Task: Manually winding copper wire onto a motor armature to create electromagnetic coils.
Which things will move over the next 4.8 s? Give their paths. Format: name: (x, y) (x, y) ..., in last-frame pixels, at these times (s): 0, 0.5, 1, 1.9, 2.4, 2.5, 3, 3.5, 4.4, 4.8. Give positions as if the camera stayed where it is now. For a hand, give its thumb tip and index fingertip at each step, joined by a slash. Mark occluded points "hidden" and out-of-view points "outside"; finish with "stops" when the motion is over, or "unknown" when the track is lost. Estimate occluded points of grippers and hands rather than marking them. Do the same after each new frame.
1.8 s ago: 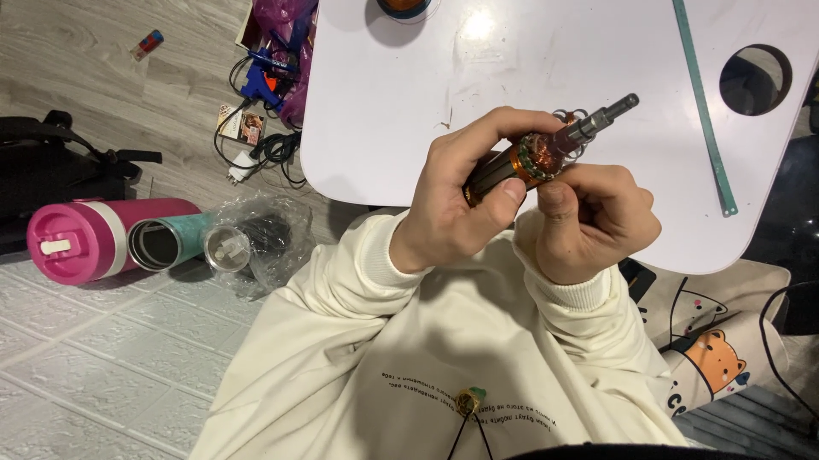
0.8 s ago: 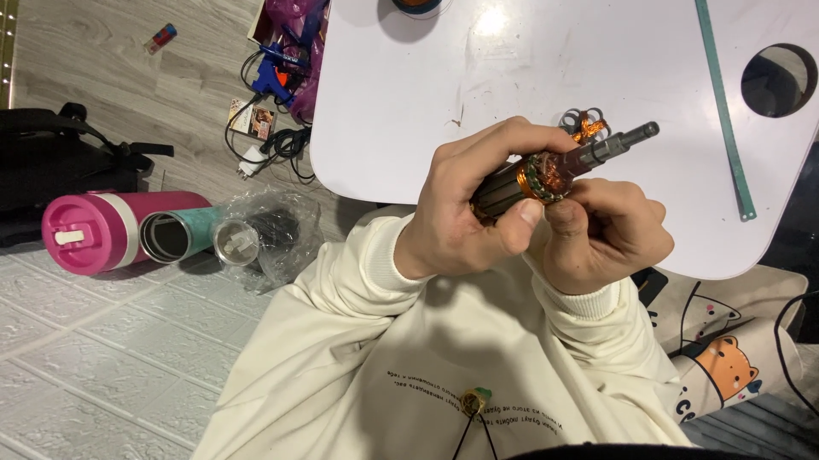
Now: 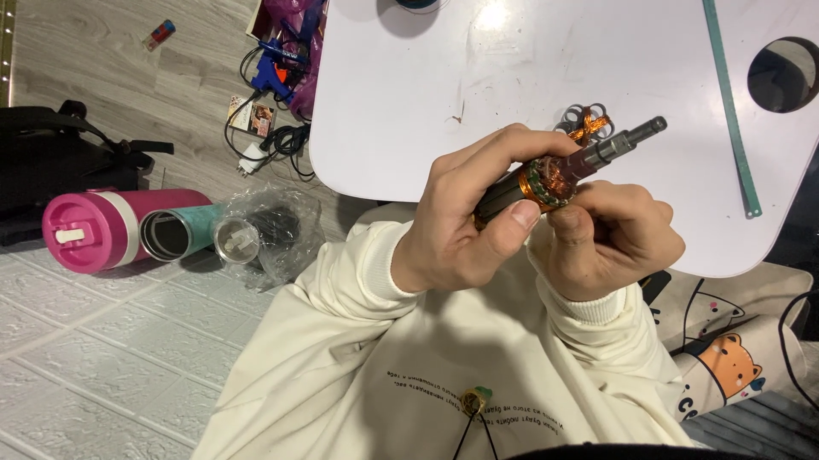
motor armature with steel shaft: (549, 180) (555, 200) (568, 214) (578, 226) (572, 229) (572, 229) (573, 231) (557, 198) (511, 131) (436, 108)
left hand: (530, 215)/(569, 152) (553, 239)/(580, 165) (579, 251)/(587, 178) (582, 249)/(575, 182) (571, 247)/(567, 187) (567, 244)/(568, 186) (567, 240)/(572, 185) (575, 225)/(572, 159) (520, 169)/(542, 112) (451, 113)/(460, 81)
right hand: (569, 207)/(573, 208) (576, 227)/(577, 231) (626, 234)/(685, 140) (560, 253)/(590, 190) (557, 255)/(584, 196) (558, 254)/(585, 194) (561, 252)/(589, 198) (601, 235)/(623, 165) (579, 186)/(588, 182) (537, 150)/(534, 147)

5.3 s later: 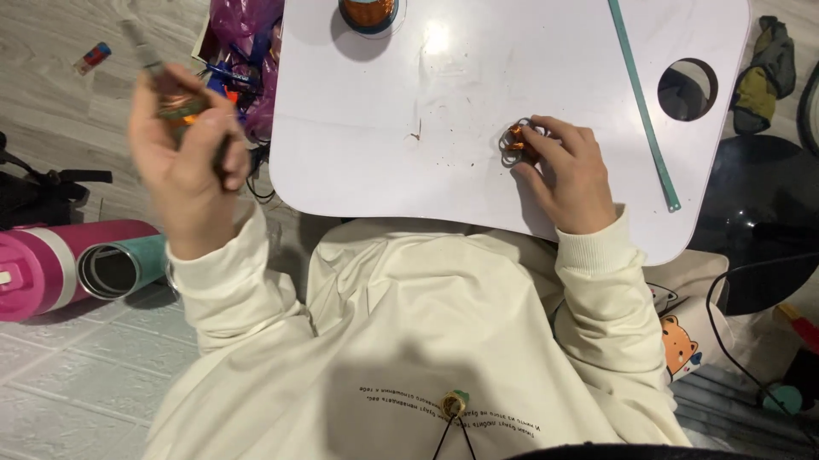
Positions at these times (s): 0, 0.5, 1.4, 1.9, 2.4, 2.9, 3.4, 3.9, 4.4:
motor armature with steel shaft: (183, 111) (245, 110) (330, 125) (347, 139) (324, 141) (256, 146) (273, 150) (182, 143) (147, 153)
flower-shaped bobbin with copper wire: (522, 143) (578, 122) (608, 111) (608, 111) (608, 111) (608, 111) (608, 111) (608, 111) (607, 96)
left hand: (225, 111)/(194, 76) (283, 117)/(263, 89) (356, 127)/(349, 109) (368, 139)/(357, 121) (319, 121)/(336, 103) (254, 130)/(266, 107) (254, 140)/(286, 95) (179, 115)/(167, 72) (136, 129)/(124, 91)
right hand: (519, 168)/(523, 129) (569, 143)/(585, 111) (442, 155)/(449, 100) (411, 154)/(408, 163) (453, 143)/(446, 156) (489, 133)/(484, 136) (563, 119)/(563, 122) (546, 148)/(542, 119) (595, 129)/(633, 97)

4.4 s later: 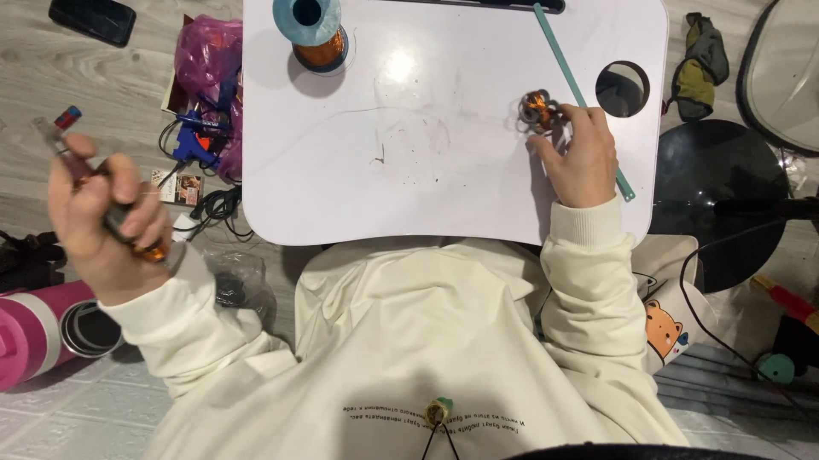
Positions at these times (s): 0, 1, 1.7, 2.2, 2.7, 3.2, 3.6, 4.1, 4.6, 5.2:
motor armature with steel shaft: (109, 204) (385, 159) (449, 176) (437, 176) (450, 189) (460, 206) (420, 180) (445, 203) (451, 196) (445, 213)
flower-shaped bobbin with copper wire: (539, 112) (537, 154) (522, 201) (514, 206) (544, 170) (551, 128) (495, 210) (529, 172) (477, 177) (528, 133)
left hand: (98, 182)/(84, 149) (435, 172)/(426, 138) (473, 172)/(481, 169) (464, 169)/(473, 171) (481, 193)/(485, 190) (490, 216)/(485, 218) (447, 187)/(440, 192) (473, 215)/(471, 206) (469, 210)/(467, 198) (468, 226)/(468, 205)
right hand: (534, 142)/(561, 110) (564, 143)/(547, 141) (551, 186)/(529, 183) (539, 208)/(525, 196) (548, 190)/(570, 166) (547, 151)/(575, 151) (508, 220)/(510, 200) (535, 194)/(555, 178) (483, 198)/(499, 187) (522, 155)/(553, 161)

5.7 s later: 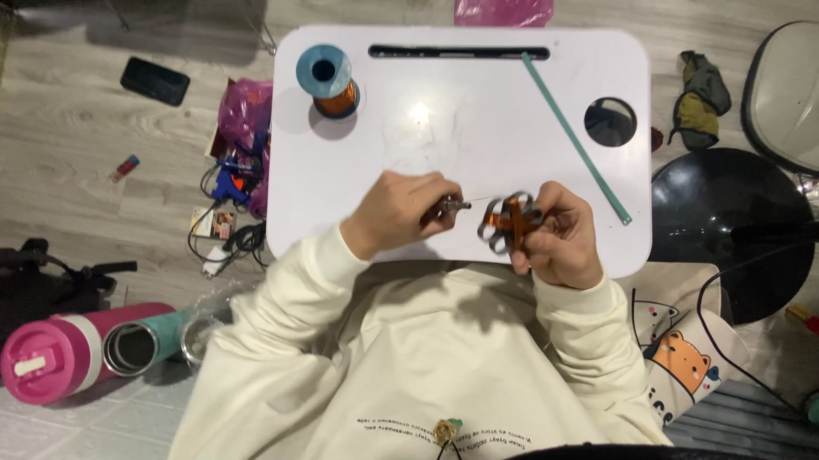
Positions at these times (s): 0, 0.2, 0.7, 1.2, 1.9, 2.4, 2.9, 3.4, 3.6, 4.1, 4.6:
motor armature with steel shaft: (442, 208) (450, 229) (434, 192) (422, 159) (416, 161) (412, 167) (412, 176) (414, 175) (414, 175) (411, 175) (420, 185)
flower-shaped bobbin with copper wire: (511, 222) (536, 159) (465, 218) (470, 260) (478, 212) (481, 193) (478, 195) (465, 196) stops
left hand: (461, 212)/(460, 194) (472, 243)/(469, 217) (459, 205)/(457, 181) (452, 155)/(453, 157) (467, 159)/(445, 157) (434, 180)/(431, 179) (434, 185)/(431, 182) (436, 187)/(433, 185) (435, 185)/(432, 184) (435, 186)/(431, 183) (444, 198)/(440, 191)
right hand: (528, 238)/(540, 224) (541, 181)/(563, 186) (476, 230)/(481, 223) (490, 267)/(493, 252) (475, 232)/(472, 236) (475, 207)/(476, 209) (487, 202)/(495, 202) (446, 185)/(448, 185) (454, 188)/(455, 188) (450, 191)/(452, 188) (450, 196)/(450, 193)

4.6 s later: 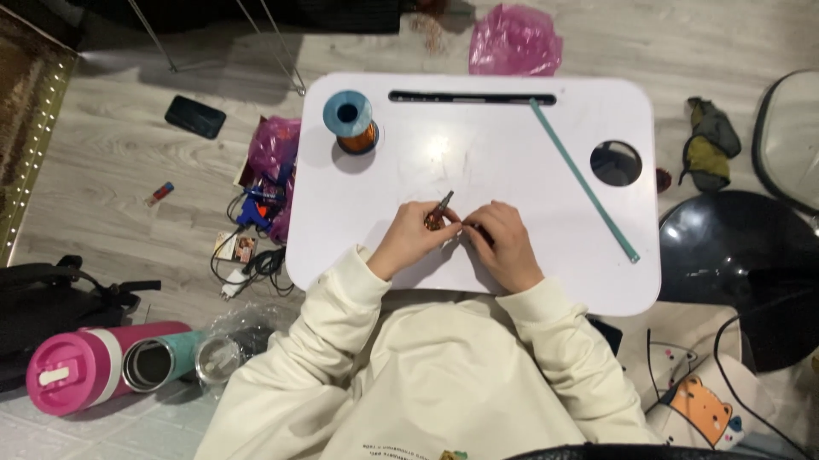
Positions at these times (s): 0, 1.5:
right hand: (464, 228)/(464, 225) (480, 243)/(479, 216)

